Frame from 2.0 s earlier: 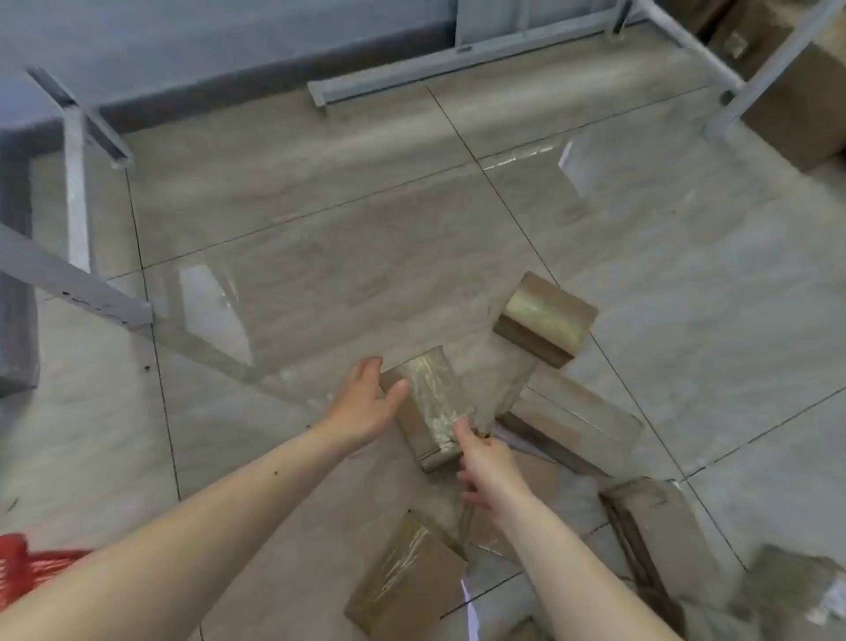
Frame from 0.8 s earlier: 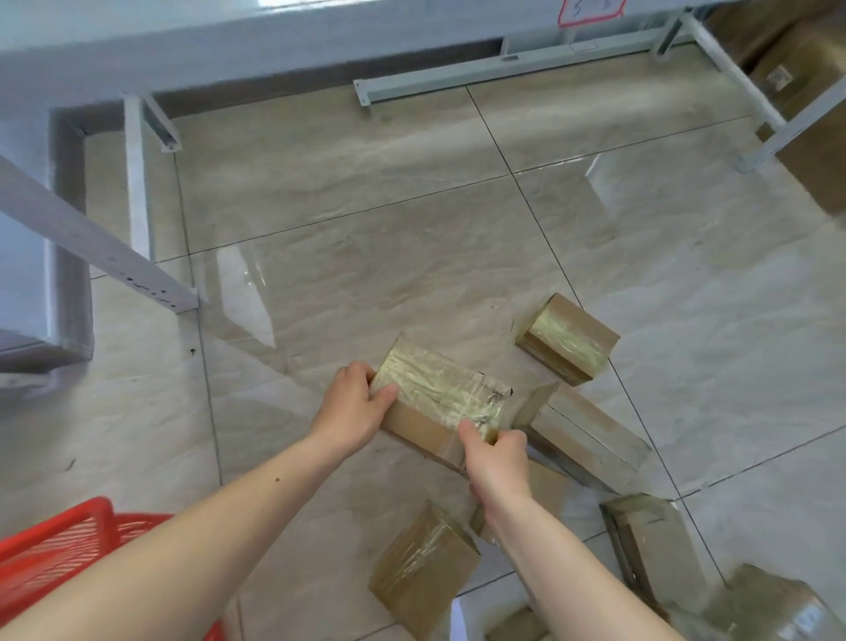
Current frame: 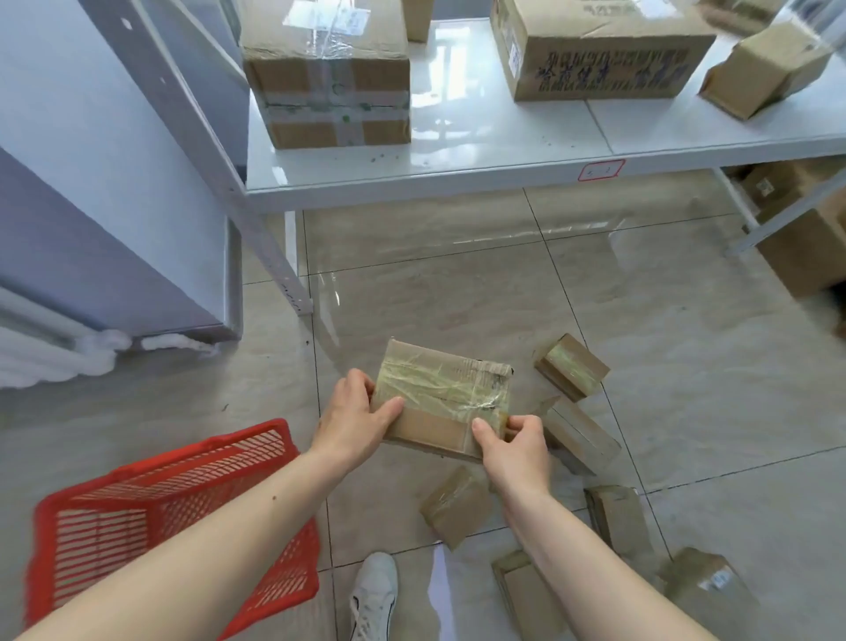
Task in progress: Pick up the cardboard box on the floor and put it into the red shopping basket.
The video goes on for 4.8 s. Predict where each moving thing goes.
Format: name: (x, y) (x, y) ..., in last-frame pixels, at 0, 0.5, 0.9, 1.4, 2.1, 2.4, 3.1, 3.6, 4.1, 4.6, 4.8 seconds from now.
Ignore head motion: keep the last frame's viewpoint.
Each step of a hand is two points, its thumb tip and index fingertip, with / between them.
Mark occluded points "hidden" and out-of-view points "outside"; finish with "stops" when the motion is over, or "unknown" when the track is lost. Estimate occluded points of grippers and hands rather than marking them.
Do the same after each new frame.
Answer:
cardboard box with wrinkled yellowish tape: (443, 398) (356, 470) (215, 540) (82, 593) (147, 560) (171, 543) (191, 520) (180, 515) stops
left hand: (400, 394)/(373, 395) (288, 502)/(262, 503) (94, 608)/(66, 613) outside (57, 621)/(52, 600) (105, 590)/(99, 573) (148, 559)/(128, 540) (96, 575)/(97, 561) outside/(5, 578) (93, 620)/(101, 611) outside/(199, 634)
right hand: (479, 414)/(499, 420) (383, 498)/(411, 490) (215, 580)/(252, 564) outside/(87, 632) (152, 559)/(160, 562) (182, 540)/(187, 542) (197, 520)/(209, 515) (141, 533)/(143, 543) (83, 561)/(60, 590) (168, 628)/outside outside

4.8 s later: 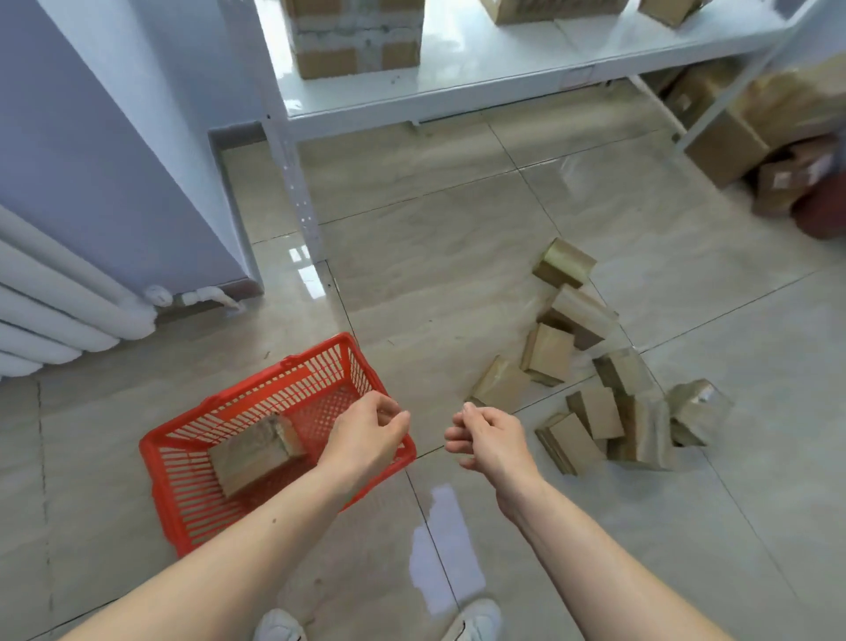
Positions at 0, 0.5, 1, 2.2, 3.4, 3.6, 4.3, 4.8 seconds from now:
smooth brown cardboard box: (578, 316) (578, 316) (578, 316) (578, 316) (640, 271) (659, 264) (566, 300) (396, 367)
left hand: (405, 410)/(401, 410) (575, 384)/(565, 388) (609, 324)/(598, 327) (585, 317)/(561, 304) (621, 256)/(608, 240) (644, 245)/(627, 224) (557, 304)/(507, 267) (376, 384)/(311, 351)
right hand: (467, 407)/(454, 425) (641, 395)/(629, 409) (677, 340)/(662, 352) (626, 329)/(630, 335) (680, 268)/(688, 253) (692, 258)/(704, 239) (586, 296)/(589, 260) (429, 374)/(437, 313)

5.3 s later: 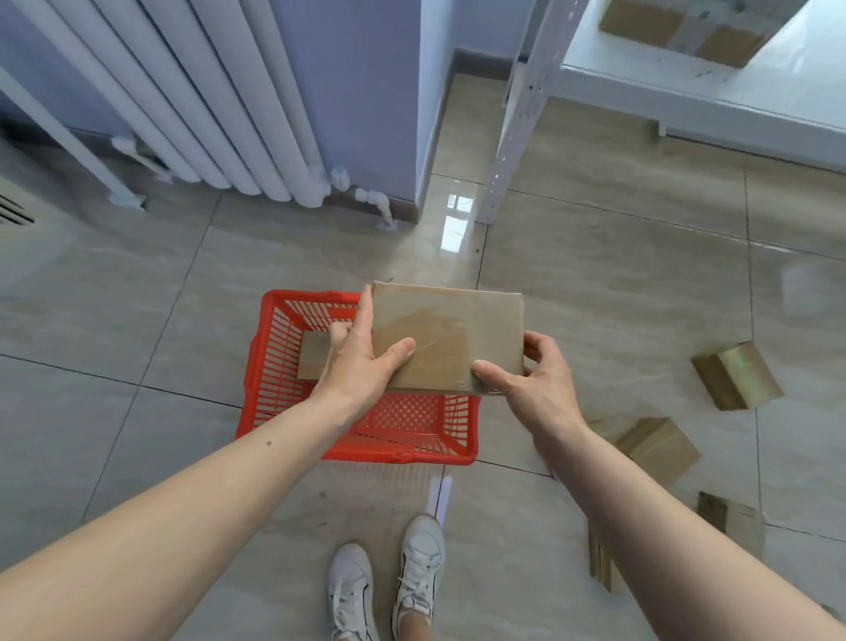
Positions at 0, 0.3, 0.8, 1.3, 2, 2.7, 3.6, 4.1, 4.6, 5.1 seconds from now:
smooth brown cardboard box: (447, 338) (421, 310) (409, 316) (412, 353) (408, 358) stops
left hand: (411, 333)/(365, 277) (359, 316)/(331, 276) (343, 318)/(357, 305) (370, 359)/(371, 346) (382, 360)/(375, 352) (466, 362)/(452, 346) outside/(812, 620) outside outside (838, 623)/(802, 590)
right hand: (473, 367)/(509, 334) (442, 333)/(476, 303) (421, 326)/(463, 317) (431, 366)/(458, 356) (416, 372)/(437, 355) (475, 395)/(509, 390) outside outside outside outside

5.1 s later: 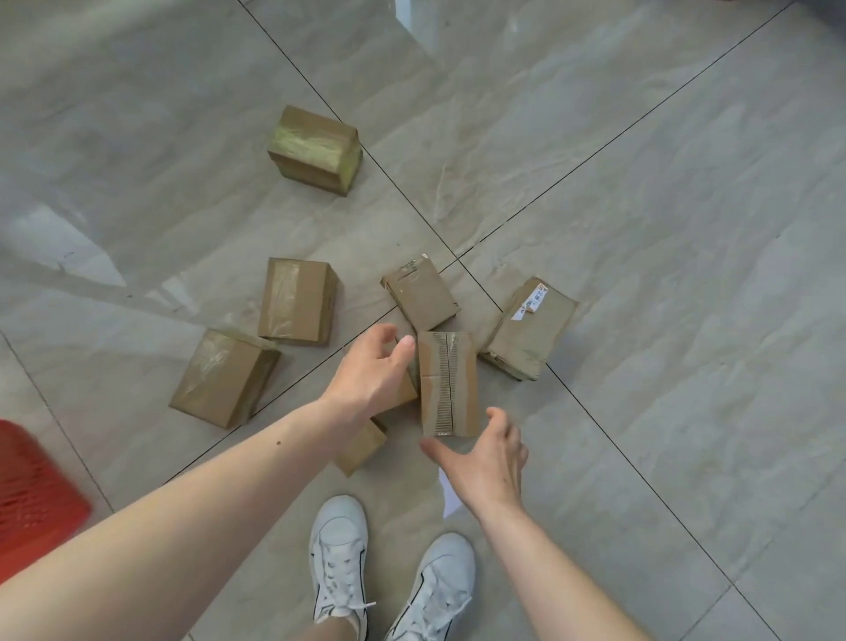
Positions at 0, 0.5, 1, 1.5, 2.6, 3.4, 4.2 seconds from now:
creased tan cardboard box with clear tape: (448, 383) (448, 379) (469, 373) (415, 324) outside outside outside
left hand: (411, 332)/(397, 323) (431, 338)/(417, 323) (431, 332)/(439, 320) (340, 264)/(323, 213) outside outside outside
right hand: (421, 438)/(490, 409) (404, 425)/(479, 389) (455, 429)/(508, 374) (442, 323)/(489, 293) outside outside outside

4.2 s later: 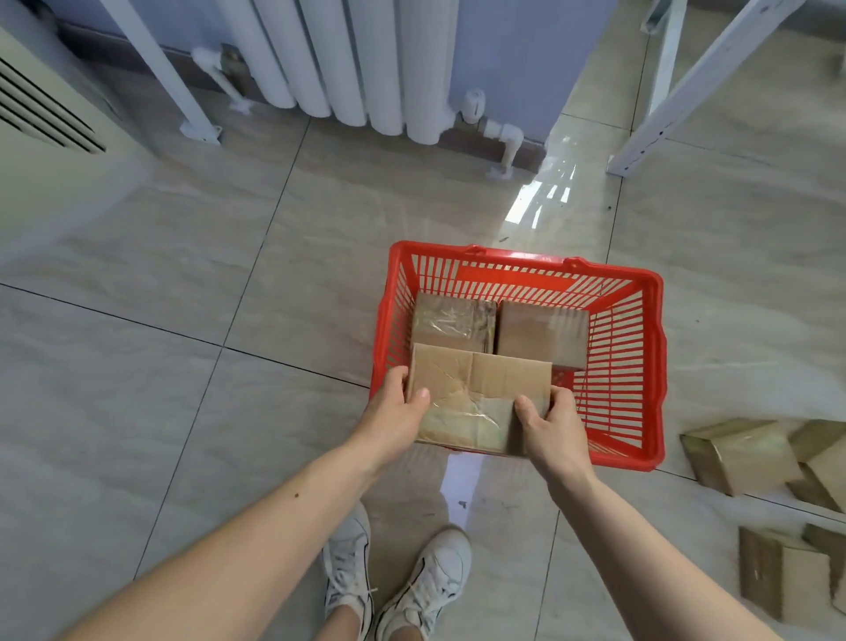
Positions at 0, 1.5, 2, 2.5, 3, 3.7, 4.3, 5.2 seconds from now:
creased tan cardboard box with clear tape: (478, 399) (445, 380) stops
left hand: (426, 387)/(418, 368) (437, 379)/(412, 362) (517, 413)/(501, 419) (746, 532)/(713, 536) outside outside outside outside
right hand: (520, 394)/(534, 387) (495, 390)/(519, 376) (626, 458)/(629, 431) outside outside outside outside outside

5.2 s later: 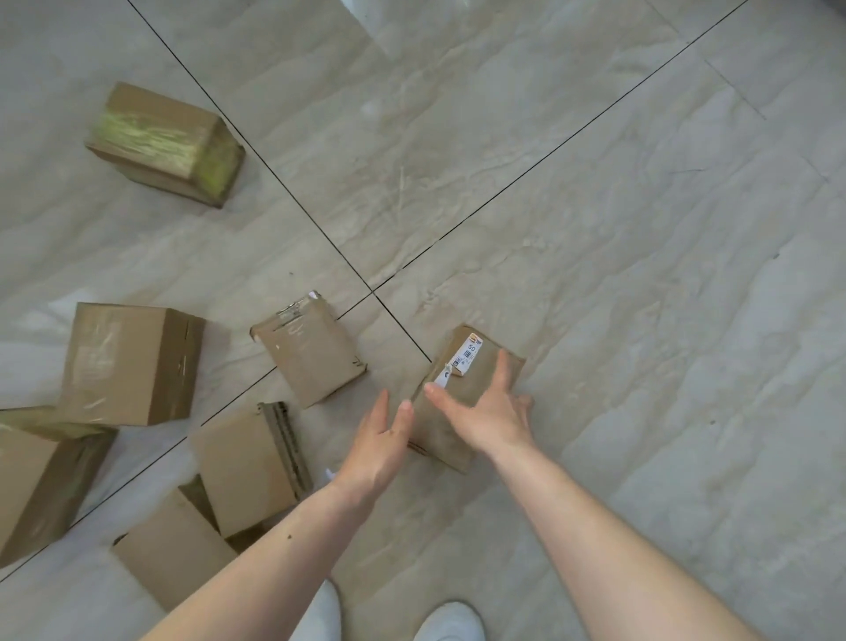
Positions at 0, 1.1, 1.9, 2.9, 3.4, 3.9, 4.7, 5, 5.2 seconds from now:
torn cardboard box with white label: (461, 394) (381, 229) hidden hidden hidden outside outside outside outside

